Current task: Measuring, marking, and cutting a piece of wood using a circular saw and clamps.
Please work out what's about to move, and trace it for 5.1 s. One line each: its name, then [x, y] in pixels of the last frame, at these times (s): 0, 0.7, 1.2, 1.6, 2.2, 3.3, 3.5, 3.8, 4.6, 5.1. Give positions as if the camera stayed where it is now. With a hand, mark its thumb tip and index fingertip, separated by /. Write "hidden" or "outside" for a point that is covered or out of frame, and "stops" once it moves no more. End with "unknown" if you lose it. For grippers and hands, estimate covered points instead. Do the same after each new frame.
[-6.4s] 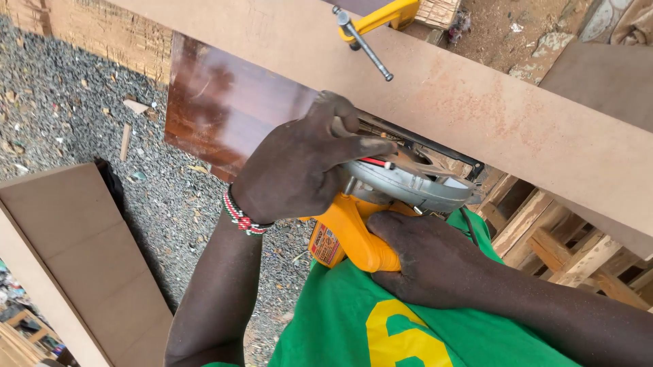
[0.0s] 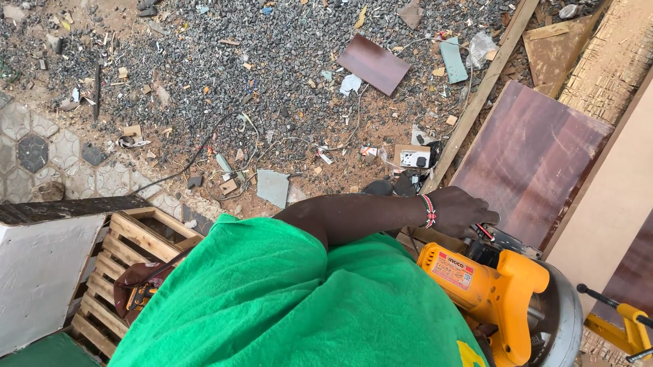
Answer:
yellow circular saw: hidden hidden hidden [511, 303] [510, 300] [510, 283] [511, 281] [519, 280] [519, 256] [531, 237]
red pencil: [484, 231] [484, 232] [484, 231] [493, 223] [495, 219] [469, 213] [472, 206] [466, 175] [453, 103] [448, 112]
left hand: [475, 238]/[501, 218] [475, 239]/[500, 219] [475, 240]/[502, 219] [480, 234]/[499, 214] [479, 230]/[498, 210] [473, 222]/[496, 207] [473, 212]/[502, 188] [471, 209]/[504, 179] [469, 127]/[451, 87] [448, 131]/[446, 137]

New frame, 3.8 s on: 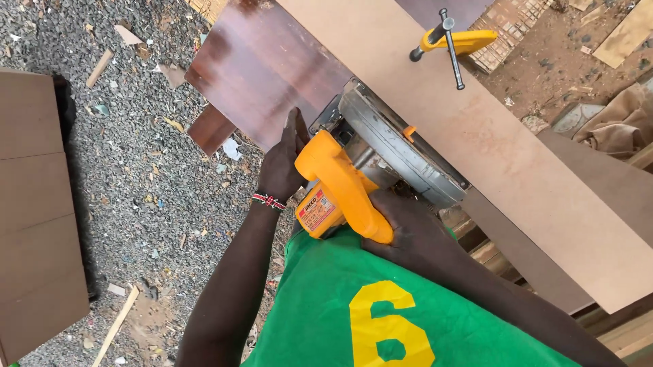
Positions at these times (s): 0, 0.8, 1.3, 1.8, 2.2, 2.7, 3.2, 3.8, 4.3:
yellow circular saw: [367, 165] [349, 150] [329, 135] [310, 119] [302, 107] [290, 89] [289, 90] [333, 140] [371, 186]
red pencil: [283, 143] [220, 126] [231, 130] [231, 127] [233, 131] hidden hidden hidden [303, 148]
left hand: [311, 155]/[291, 109] [245, 116]/[207, 123] [251, 130]/[257, 133] [250, 126]/[258, 127] [249, 140]/[254, 137] [242, 124]/[248, 111] [248, 119]/[246, 99] [282, 128]/[271, 99] [322, 166]/[297, 118]
right hand: [354, 235]/[364, 216] [334, 221]/[340, 196] [315, 208]/[323, 183] [296, 189]/[304, 164] [280, 175]/[284, 144] [270, 157]/[273, 124] [265, 152]/[269, 116] [313, 212]/[308, 172] [338, 262]/[348, 236]

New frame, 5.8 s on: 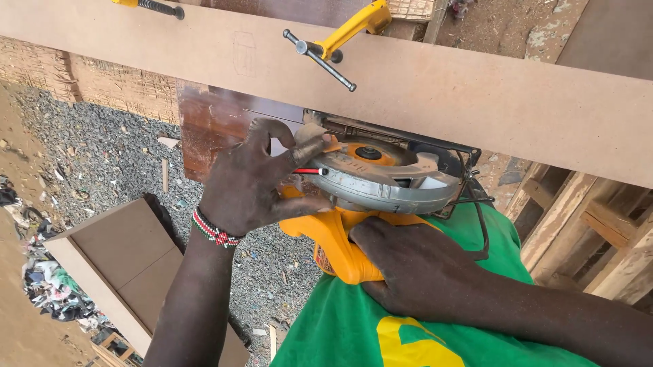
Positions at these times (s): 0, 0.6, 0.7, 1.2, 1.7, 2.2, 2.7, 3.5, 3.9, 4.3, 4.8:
yellow circular saw: [367, 196] [358, 197] [356, 199] [352, 198] [345, 196] [336, 193] [325, 191] [310, 188] [304, 186] [296, 184] [282, 181]
red pencil: [307, 171] [283, 178] [285, 178] [278, 177] [273, 175] [267, 172] [258, 169] [247, 166] [244, 165] [238, 163] [228, 162]
left hand: [327, 212]/[326, 136] [304, 192]/[281, 148] [306, 188]/[280, 151] [300, 186]/[266, 158] [297, 182]/[241, 150] [293, 184]/[232, 153] [286, 180]/[225, 152] [274, 176]/[215, 146] [269, 176]/[214, 145] [264, 174]/[209, 143] [255, 170]/[201, 142]
right hand: [358, 279]/[366, 257] [347, 281]/[364, 259] [347, 281]/[361, 258] [347, 283]/[350, 253] [339, 282]/[341, 250] [330, 281]/[335, 251] [317, 276]/[325, 250] [305, 271]/[312, 248] [300, 270]/[303, 242] [293, 266]/[297, 240] [278, 261]/[284, 237]

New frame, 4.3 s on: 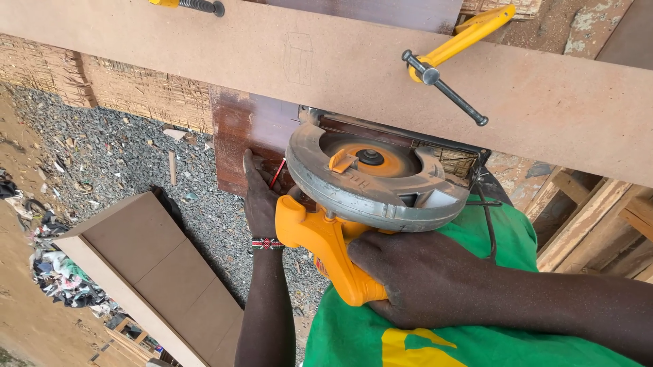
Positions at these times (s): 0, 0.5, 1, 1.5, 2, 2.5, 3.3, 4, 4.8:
yellow circular saw: [361, 207] [344, 203] [330, 200] [322, 196] [310, 191] [302, 187] [279, 177] [246, 164] [218, 160]
red pencil: [278, 173] [266, 172] [259, 169] [253, 170] [243, 167] [236, 164] [216, 155] [211, 152] [202, 147]
left hand: [306, 184]/[245, 152] [296, 180]/[237, 151] [285, 178]/[228, 148] [278, 175]/[221, 146] [261, 172]/[211, 142] [259, 175]/[206, 141] [244, 166]/[216, 141] [237, 160]/[218, 151] [225, 154]/[217, 152]
right hand: [365, 300]/[367, 271] [349, 296]/[352, 268] [337, 292]/[339, 264] [329, 290]/[329, 257] [317, 281]/[318, 253] [313, 276]/[309, 250] [290, 271]/[290, 240] [260, 251]/[236, 213] [230, 237]/[210, 202]

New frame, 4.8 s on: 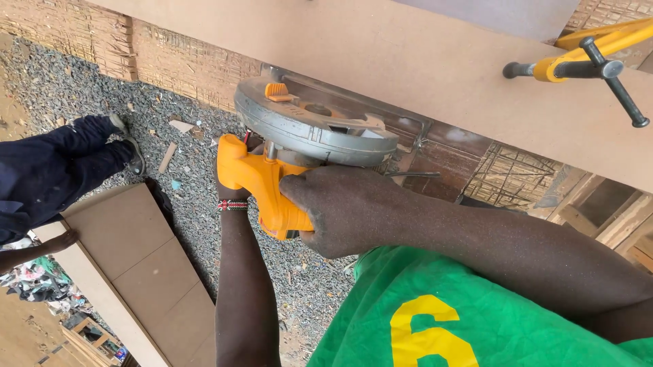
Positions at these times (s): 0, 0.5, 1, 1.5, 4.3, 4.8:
yellow circular saw: [301, 148] [289, 142] [265, 127] [224, 125] hidden hidden
red pencil: [246, 139] [262, 155] [276, 169] [288, 182] [289, 232] [304, 257]
glossy reddish-brown board piece: [423, 178] [423, 178] [385, 197] [332, 189] [296, 195] [297, 178]
yellow C-clamp: [582, 57] [582, 57] [582, 57] [582, 57] [597, 55] outside
left hand: [268, 149]/[260, 145] [246, 151]/[248, 137] [262, 156]/[258, 154] [297, 175]/[312, 187] [290, 223]/[306, 222] [307, 250]/[311, 243]
right hand: [306, 230]/[283, 191] [293, 223]/[275, 189] [265, 199]/[250, 164] [234, 181]/[215, 161] [612, 38]/[577, 13] outside

